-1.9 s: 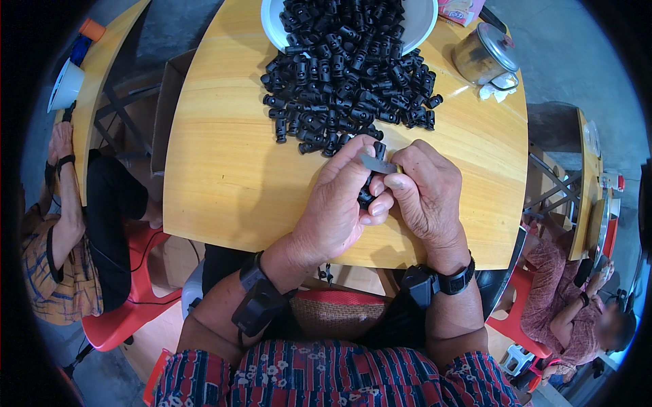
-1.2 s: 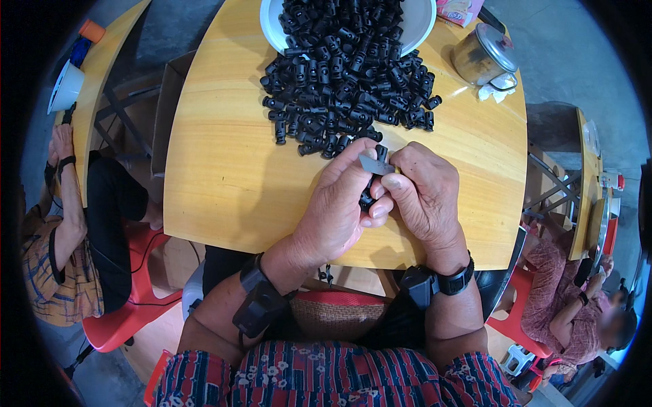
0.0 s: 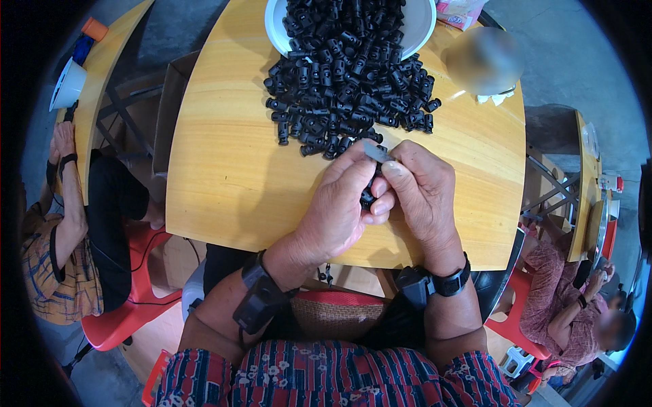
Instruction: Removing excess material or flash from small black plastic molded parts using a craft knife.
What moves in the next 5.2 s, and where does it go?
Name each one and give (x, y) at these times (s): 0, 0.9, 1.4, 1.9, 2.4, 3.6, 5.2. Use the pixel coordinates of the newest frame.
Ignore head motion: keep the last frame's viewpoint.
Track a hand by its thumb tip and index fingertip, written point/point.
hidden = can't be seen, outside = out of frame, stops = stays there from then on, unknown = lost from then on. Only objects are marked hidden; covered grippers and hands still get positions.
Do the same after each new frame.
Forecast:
yellow-handled craft knife: (384, 158) (382, 162) (380, 164) (382, 160) (381, 167) (401, 183) (382, 170)

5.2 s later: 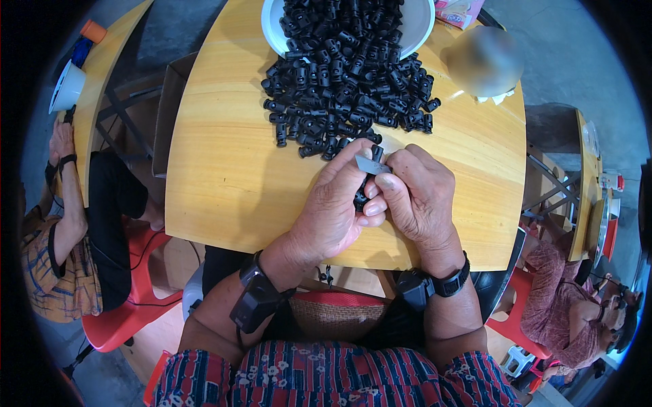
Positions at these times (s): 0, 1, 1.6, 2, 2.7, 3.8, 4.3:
yellow-handled craft knife: (381, 169) (376, 165) (424, 147) (406, 178) (406, 174) (380, 168) (380, 167)
right hand: (372, 177)/(389, 177) (378, 172)/(384, 180) (421, 151)/(409, 153) (387, 179)/(387, 144) (386, 174)/(388, 148) (371, 175)/(390, 174) (375, 172)/(393, 174)

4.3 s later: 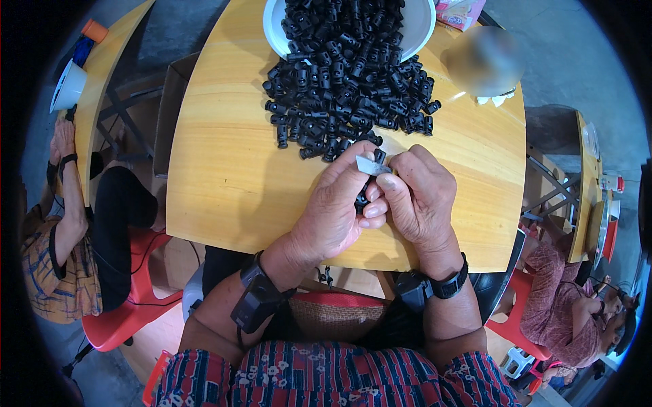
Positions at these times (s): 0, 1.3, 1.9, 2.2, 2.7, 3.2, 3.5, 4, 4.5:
yellow-handled craft knife: (381, 169) (392, 156) (411, 148) (437, 146) (446, 147) (443, 149) (443, 152) (448, 144) (448, 145)
handful of black plastic parts: (362, 201) (357, 183) (363, 181) (367, 178) (372, 178) (374, 178) stops
black plastic cord lock: (373, 138) hidden (388, 137) (394, 140) (395, 147) (394, 152) (391, 152) (393, 147) (396, 150)
left hand: (364, 151)/(378, 158) (349, 147)/(364, 156) (360, 144)/(368, 155) (363, 138)/(374, 155) (371, 136)/(385, 154) (376, 141)/(384, 160) (378, 145)/(384, 157) (375, 141)/(386, 157) (385, 149)/(387, 162)
right hand: (375, 175)/(393, 176) (384, 159)/(382, 141) (393, 148)/(398, 137) (396, 149)/(403, 138) (394, 161)/(404, 140) (394, 164)/(401, 146) (393, 160)/(398, 145) (398, 158)/(404, 135) (399, 156)/(410, 137)

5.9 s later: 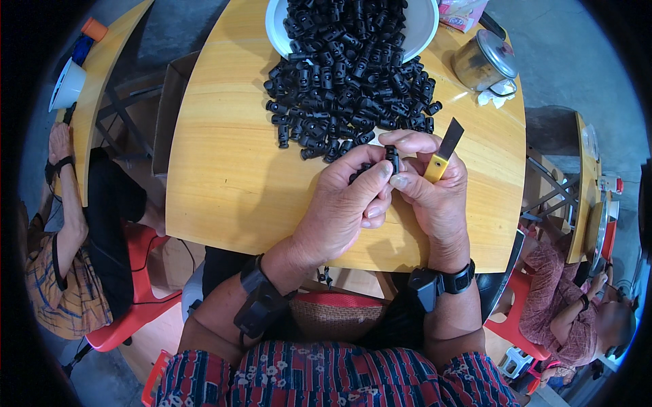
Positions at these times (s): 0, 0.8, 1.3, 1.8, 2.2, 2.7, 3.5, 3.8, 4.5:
yellow-handled craft knife: (440, 160) (436, 179) (440, 176) (429, 166) (427, 168) (389, 167) (385, 165) (387, 163) (381, 163)
handful of black plastic parts: (360, 174) (357, 172) (369, 195) (370, 195) (368, 197) (361, 193) stops
black plastic cord lock: (392, 159) (388, 155) (386, 157) (385, 159) (384, 161) (377, 152) stops
left hand: (384, 165)/(394, 166) (380, 160)/(385, 166) (377, 158)/(382, 166) (375, 159)/(394, 159) (374, 155)/(386, 162) (362, 153)/(378, 161) (365, 155)/(378, 156) (369, 150)/(376, 157) (369, 151)/(374, 158)
right hand: (395, 179)/(400, 143) (389, 176)/(397, 150) (388, 177)/(399, 153) (379, 182)/(390, 138) (378, 181)/(388, 141) (382, 176)/(393, 172) (376, 174)/(395, 172) (378, 169)/(399, 172) (375, 170)/(391, 175)

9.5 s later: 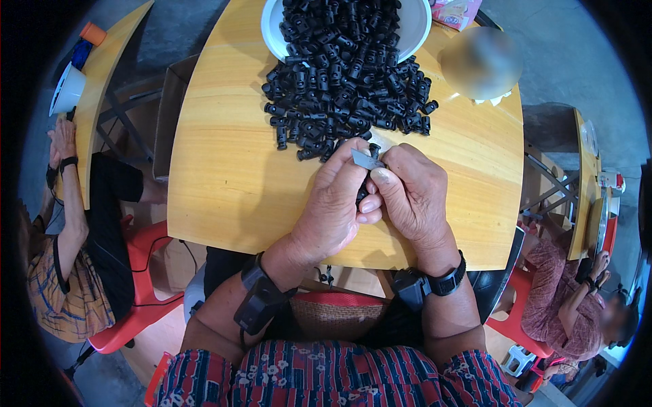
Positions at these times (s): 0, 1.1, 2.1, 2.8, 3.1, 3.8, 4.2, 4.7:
yellow-handled craft knife: (373, 163) (375, 160) (422, 167) (392, 188) (426, 182) (463, 312) (502, 363) (497, 366)
handful of black plastic parts: (362, 193) (363, 192) (363, 196) (359, 193) (363, 185) (367, 284) (470, 309) hidden
black plastic cord lock: (373, 153) (374, 152) (373, 160) (368, 159) (373, 149) (381, 264) hidden hidden
left hand: (360, 153)/(373, 154) (363, 154)/(377, 154) (362, 150)/(375, 165) (353, 151)/(370, 148) (360, 142)/(377, 151) (377, 251)/(384, 266) (486, 290)/(484, 291) (452, 311)/(463, 304)
right hand: (369, 170)/(387, 176) (374, 166)/(390, 175) (403, 175)/(399, 165) (367, 189)/(378, 150) (387, 178)/(393, 159) (446, 304)/(443, 302) (496, 352)/(493, 352) (494, 356)/(490, 355)

